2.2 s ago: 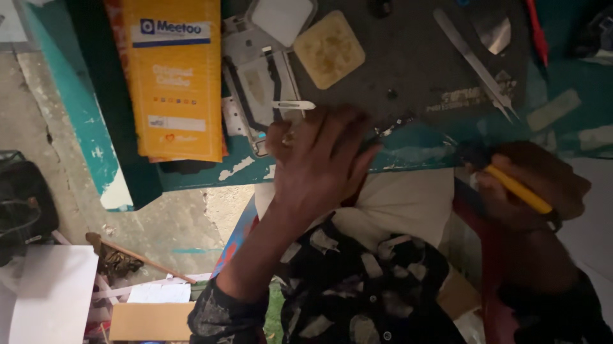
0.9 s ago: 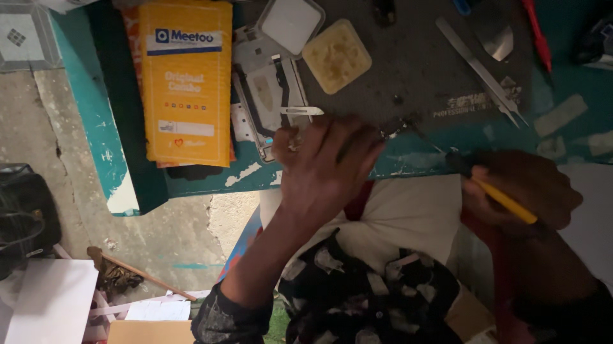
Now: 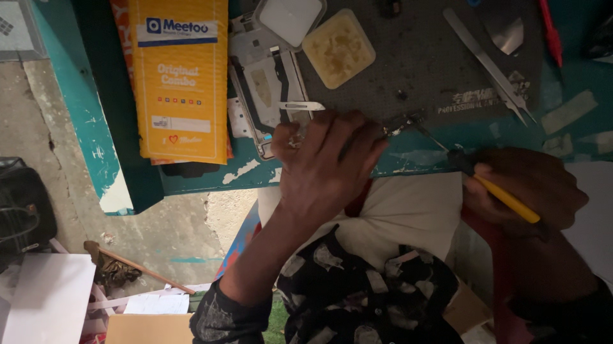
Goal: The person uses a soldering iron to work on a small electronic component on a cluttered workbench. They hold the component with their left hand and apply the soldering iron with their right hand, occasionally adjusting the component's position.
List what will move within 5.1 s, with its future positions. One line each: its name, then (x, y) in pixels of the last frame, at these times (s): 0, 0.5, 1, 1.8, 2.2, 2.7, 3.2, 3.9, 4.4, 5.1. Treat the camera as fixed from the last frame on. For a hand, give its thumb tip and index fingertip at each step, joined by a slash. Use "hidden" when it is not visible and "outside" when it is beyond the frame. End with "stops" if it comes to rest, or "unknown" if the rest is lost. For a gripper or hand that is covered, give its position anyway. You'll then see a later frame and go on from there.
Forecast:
yellow-handled soldering iron: (478, 178) (465, 172) (423, 167) (320, 236) (330, 247) (340, 246) (307, 247) outside outside (350, 281)
small dark circuit board: (394, 127) (385, 122) (360, 120) (304, 147) (303, 154) (302, 160) (299, 129) (321, 127) stops
left hand: (382, 145)/(369, 131) (363, 137)/(349, 123) (321, 132)/(306, 121) (205, 213)/(184, 203) (201, 244)/(179, 226) (194, 260)/(177, 242) (173, 213)/(155, 201) outside (189, 305)/(184, 299) (222, 271)/(214, 253)
right hand: (469, 194)/(482, 173) (457, 192)/(467, 167) (421, 181)/(430, 162) (317, 240)/(325, 232) (323, 256)/(335, 245) (335, 256)/(352, 242) (306, 240)/(301, 241) outside (289, 335)/outside (334, 242)/(319, 242)

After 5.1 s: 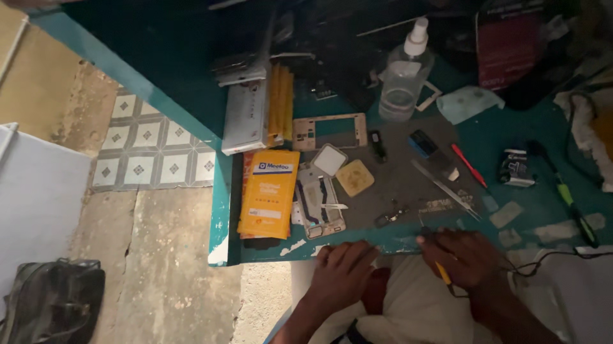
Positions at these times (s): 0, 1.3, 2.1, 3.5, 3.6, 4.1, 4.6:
yellow-handled soldering iron: (437, 262) (437, 242) (431, 249) (423, 261) (423, 262) (420, 259) (419, 247)
left hand: (370, 271)/(374, 251) (375, 247)/(379, 235) (369, 256)/(374, 244) (365, 267)/(371, 255) (365, 267)/(371, 255) (363, 263)/(369, 251) (364, 253)/(368, 241)
right hand: (425, 251)/(422, 238) (427, 239)/(423, 227) (421, 246)/(429, 240) (414, 259)/(422, 256) (414, 259)/(420, 256) (412, 254)/(417, 250) (410, 245)/(416, 241)

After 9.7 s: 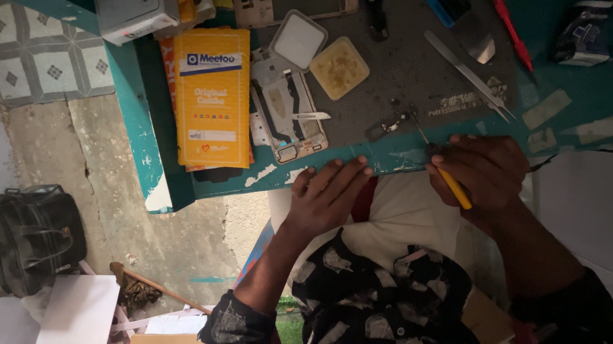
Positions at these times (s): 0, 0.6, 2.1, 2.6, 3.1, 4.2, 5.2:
yellow-handled soldering iron: (441, 169) (444, 168) (438, 145) (432, 141) (444, 138) (409, 129) (403, 131)
small dark circuit board: (391, 123) (391, 123) (391, 123) (365, 96) (372, 110) (345, 98) (340, 99)
left hand: (360, 181)/(366, 168) (359, 181)/(366, 167) (360, 143)/(359, 125) (358, 105)/(350, 97) (356, 108)/(350, 100) (330, 96)/(320, 87) (322, 99)/(312, 87)
right hand: (426, 164)/(438, 160) (427, 163)/(441, 160) (425, 139)/(437, 137) (420, 136)/(431, 130) (425, 134)/(440, 127) (394, 128)/(406, 119) (386, 132)/(398, 121)

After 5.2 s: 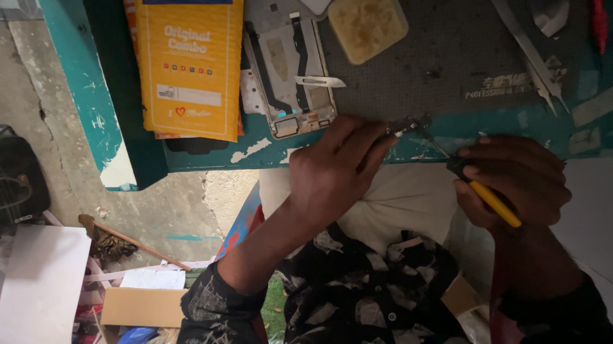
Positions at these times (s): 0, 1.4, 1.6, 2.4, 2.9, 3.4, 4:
yellow-handled soldering iron: (472, 183) (471, 186) (470, 186) (475, 189) (473, 191) (473, 193) (473, 196)
small dark circuit board: (397, 129) (397, 132) (396, 133) (400, 134) (398, 137) (399, 139) (398, 143)
left hand: (391, 143)/(383, 129) (390, 149)/(381, 134) (389, 148)/(381, 134) (393, 149)/(385, 135) (392, 151)/(382, 137) (393, 154)/(383, 140) (393, 156)/(384, 142)

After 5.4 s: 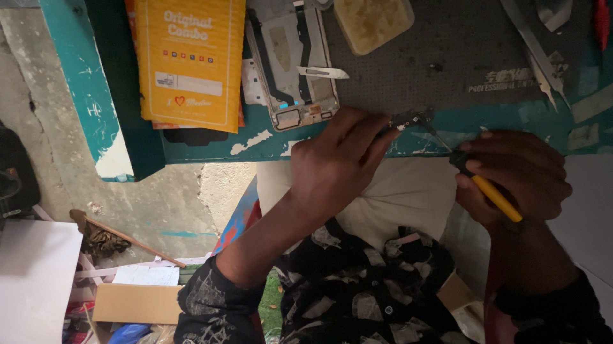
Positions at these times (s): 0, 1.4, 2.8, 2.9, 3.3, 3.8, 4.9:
yellow-handled soldering iron: (475, 177) (468, 173) (507, 155) (513, 153) (516, 150) (518, 154) (524, 146)
small dark circuit board: (401, 121) (391, 119) hidden hidden (353, 107) (383, 109) (433, 84)
left hand: (394, 137)/(385, 120) (386, 132)/(376, 119) (355, 129)/(364, 100) (350, 123)/(363, 102) (366, 120)/(362, 90) (381, 137)/(392, 88) (411, 109)/(409, 93)
right hand: (451, 176)/(470, 166) (448, 175)/(464, 160) (496, 149)/(507, 133) (497, 150)/(510, 135) (505, 152)/(515, 132) (499, 148)/(514, 135) (507, 145)/(525, 124)

